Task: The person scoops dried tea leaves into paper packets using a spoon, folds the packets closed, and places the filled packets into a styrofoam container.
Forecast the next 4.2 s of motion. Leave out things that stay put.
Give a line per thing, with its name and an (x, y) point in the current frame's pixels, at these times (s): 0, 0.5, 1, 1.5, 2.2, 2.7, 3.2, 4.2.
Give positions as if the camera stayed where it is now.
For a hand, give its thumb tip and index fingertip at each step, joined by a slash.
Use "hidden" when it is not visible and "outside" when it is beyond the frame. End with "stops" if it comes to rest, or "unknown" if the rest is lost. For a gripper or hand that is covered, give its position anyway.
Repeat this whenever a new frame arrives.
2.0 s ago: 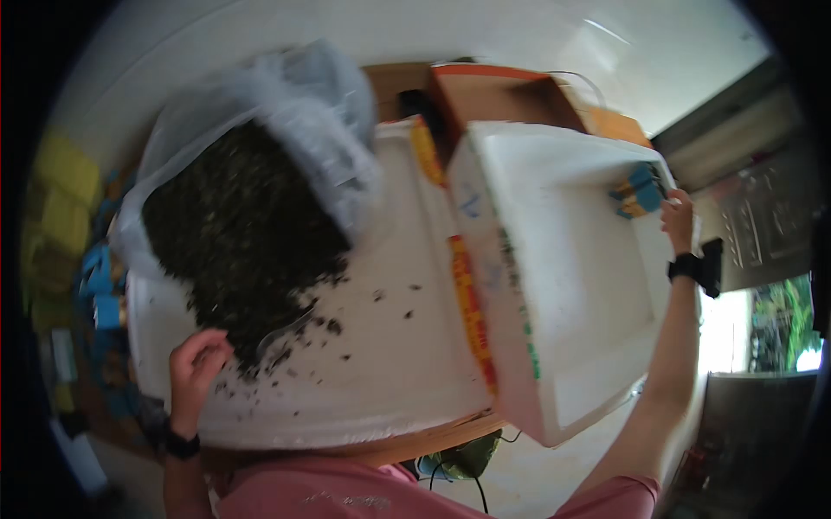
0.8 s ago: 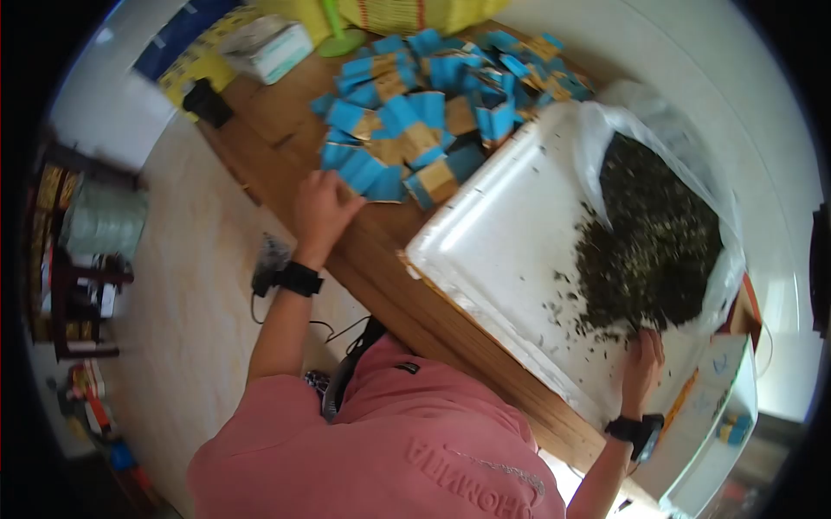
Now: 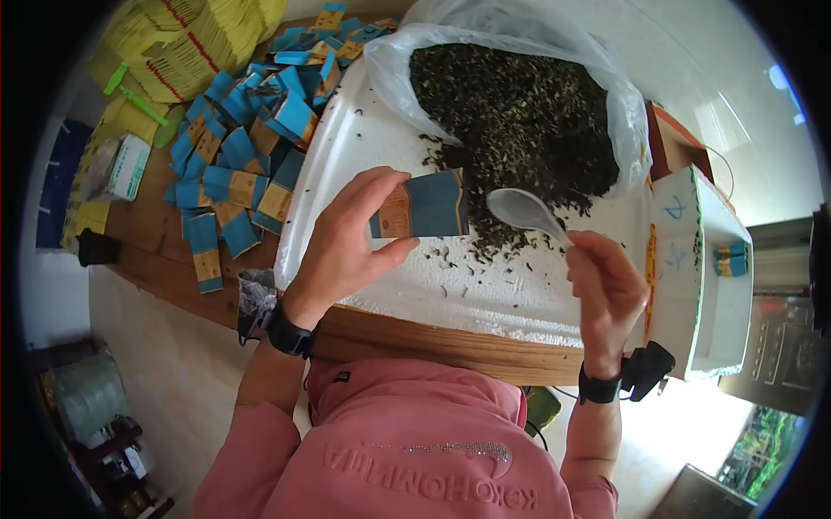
clear plastic spoon: (527, 213) (503, 236) (481, 239) (485, 246) (500, 244) (519, 245) stops
blue and tan paper packet: (419, 206) (430, 224) (448, 237) (457, 241) (444, 241) (450, 256) (429, 257) (461, 238)
left hand: (406, 239)/(405, 176) (406, 246)/(415, 191) (444, 266)/(451, 208) (446, 261)/(464, 217) (437, 251)/(444, 217) (459, 262)/(466, 231) (459, 274)/(481, 234) (451, 257)/(455, 219)
right hand: (575, 253)/(570, 233) (548, 269)/(543, 254) (506, 250)/(501, 239) (494, 255)/(487, 243) (543, 261)/(532, 249) (505, 281)/(486, 255) (455, 296)/(449, 284) (534, 280)/(537, 252)

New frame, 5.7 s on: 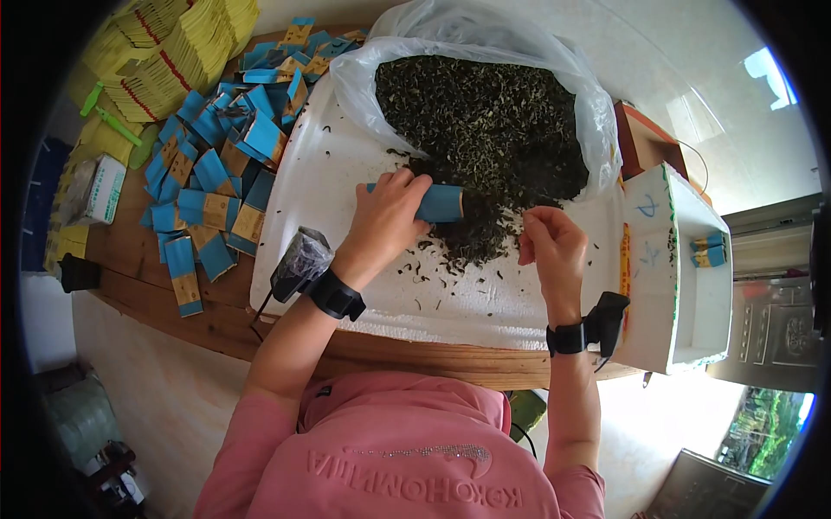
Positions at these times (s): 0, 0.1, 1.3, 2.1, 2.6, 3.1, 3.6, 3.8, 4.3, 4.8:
clear plastic spoon: (504, 214) (496, 206) (504, 190) (456, 188) (502, 240) (503, 200) (485, 205) (477, 188) (451, 189) (456, 181)
blue and tan paper packet: (426, 202) (432, 204) (423, 199) (432, 202) (424, 191) (426, 191) (444, 213) (440, 208) stops
left hand: (420, 224)/(425, 191) (427, 228)/(431, 191) (419, 221)/(414, 181) (435, 229)/(424, 185) (431, 217)/(416, 174) (431, 215)/(418, 174) (444, 239)/(437, 190) stops
right hand: (528, 214)/(523, 217) (521, 213)/(518, 213) (540, 194)/(531, 188) (506, 222)/(494, 200) (512, 259)/(505, 268) (530, 211)/(524, 204) (523, 210)/(516, 202) (521, 195)/(514, 184) (514, 221)/(493, 204) (516, 218)/(500, 202)

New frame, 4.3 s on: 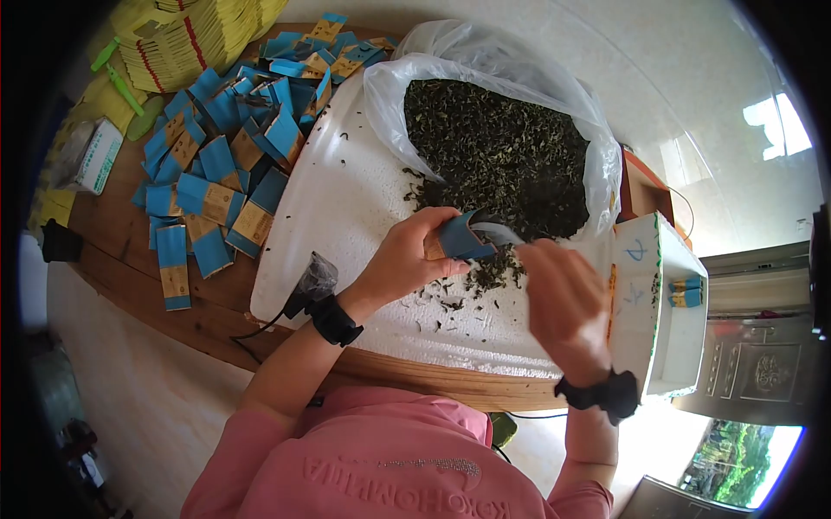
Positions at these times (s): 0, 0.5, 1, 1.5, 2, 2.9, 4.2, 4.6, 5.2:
clear plastic spoon: (495, 232) (500, 225) (521, 259) (502, 268) stops
blue and tan paper packet: (457, 239) (456, 237) (459, 232) (453, 227) (509, 281) (658, 330) (683, 311) stops
left hand: (463, 268)/(456, 217) (461, 266)/(452, 217) (459, 266)/(458, 213) (474, 284)/(473, 224) (522, 323)/(530, 276) (486, 306)/(497, 292) (463, 295)/(471, 288) stops
right hand: (538, 265)/(526, 249) (541, 263)/(533, 248) (561, 278)/(559, 268) (550, 282)/(559, 263) (559, 312)/(566, 304) (677, 358)/(683, 354) (697, 315)/(695, 314) (694, 316)/(693, 311) (696, 314)/(701, 311)

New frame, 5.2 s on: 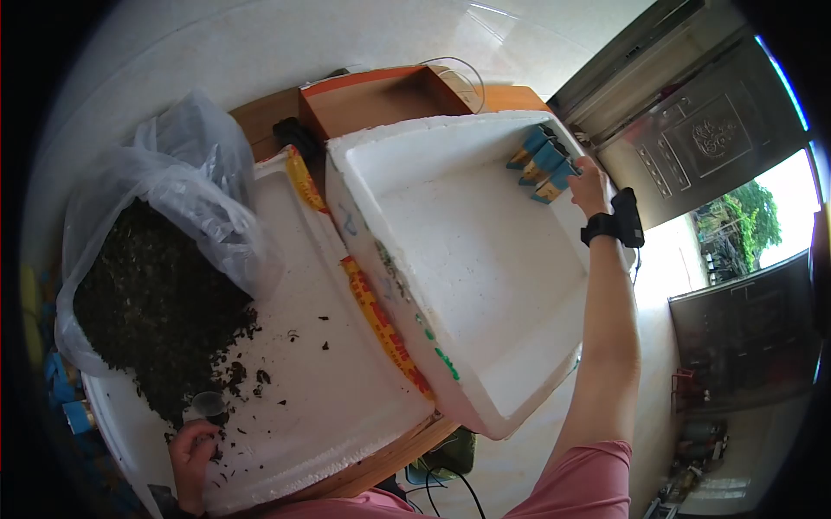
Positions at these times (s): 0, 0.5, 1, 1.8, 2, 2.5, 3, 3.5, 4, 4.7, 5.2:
clear plastic spoon: (205, 406) (205, 406) (205, 406) (218, 399) (211, 381) (188, 445) hidden hidden hidden (199, 460) (199, 460)
blue and tan paper packet: (556, 182) (545, 198) stops
blue and tan paper packet: (129, 516) (129, 516) (129, 516) (118, 505) hidden (157, 459) (169, 466) (170, 465) (178, 463) (167, 451) (169, 461)
left hand: (208, 443)/(212, 432) (215, 451)/(215, 435) (180, 477)/(170, 466) unknown
right hand: (571, 173)/(575, 164) (593, 221)/(588, 222) (246, 437)/(243, 427) (240, 415)/(236, 415) (233, 411)/(233, 407) (212, 461)/(199, 450) (187, 484)/(179, 468) (169, 487)/(175, 475) (183, 500)/(184, 470) (205, 440)/(186, 422) (172, 466)/(154, 436)

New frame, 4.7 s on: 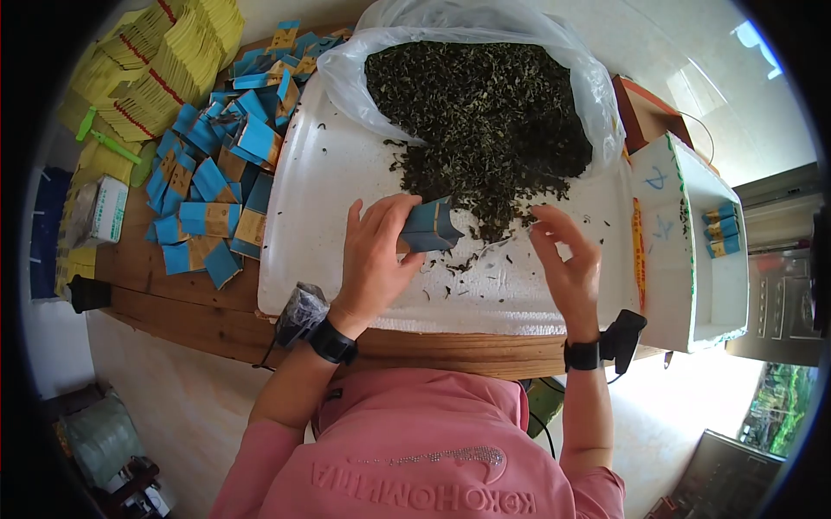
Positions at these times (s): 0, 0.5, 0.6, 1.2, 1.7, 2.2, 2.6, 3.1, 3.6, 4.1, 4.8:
clear plastic spoon: (491, 248) (491, 248) (491, 248) (491, 248) (491, 248) (517, 234) (527, 199) (507, 182) (498, 170) (462, 168) (503, 151)
blue and tan paper packet: (427, 227) (432, 236) (437, 238) (441, 253) (438, 234) (400, 197) (381, 175) (417, 169) (447, 181) (439, 177) (423, 155)
left hand: (415, 250)/(417, 202) (421, 257)/(427, 206) (423, 257)/(432, 209) (428, 266)/(444, 226) (433, 252)/(426, 210) (392, 219)/(386, 176) (370, 195)/(375, 162) (402, 178)/(411, 166) (445, 212)/(444, 159) (453, 209)/(440, 156) (435, 191)/(420, 144)
right hand: (538, 233)/(535, 207) (461, 235)/(454, 199) (467, 236)/(462, 195) (455, 244)/(442, 217) (536, 216)/(547, 188) (532, 242)/(534, 228) (565, 224)/(564, 225) (527, 189)/(525, 185) (529, 189)/(528, 178) (502, 190)/(495, 182) (522, 146)/(518, 146)

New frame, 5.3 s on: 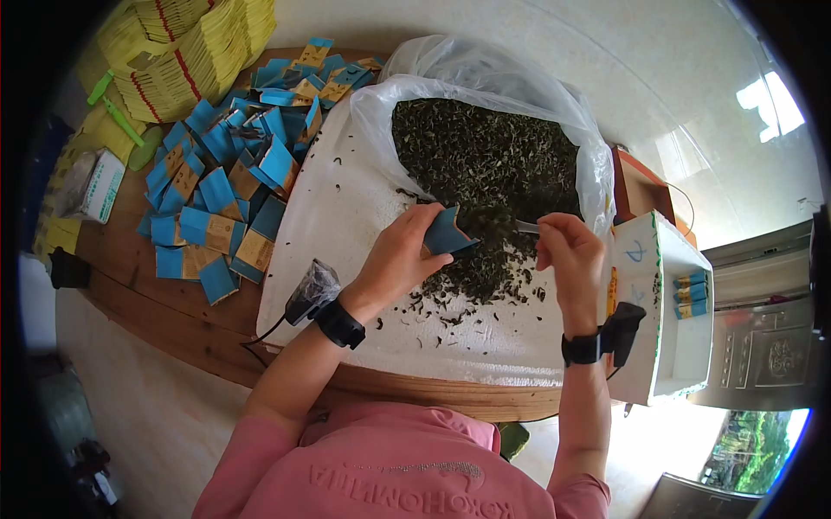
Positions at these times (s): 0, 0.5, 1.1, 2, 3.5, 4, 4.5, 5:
clear plastic spoon: (514, 226) (485, 221) (508, 216) (468, 225) (486, 223) (519, 272) (528, 274) (537, 277)
blue and tan paper packet: (445, 234) (448, 237) (442, 222) (450, 233) (446, 233) (445, 235) (540, 305) (722, 346)
left hand: (446, 257)/(443, 208) (454, 260)/(444, 212) (446, 246)/(435, 201) (456, 258)/(443, 207) (456, 258)/(444, 209) (456, 257)/(457, 208) (518, 335)/(528, 275) (500, 297)/(507, 280)
right hand: (541, 226)/(535, 223) (527, 246)/(520, 235) (528, 214)/(522, 212) (499, 260)/(486, 248) (528, 255)/(525, 241) (545, 281)/(548, 272) (569, 330)/(576, 320) (731, 358)/(731, 354)

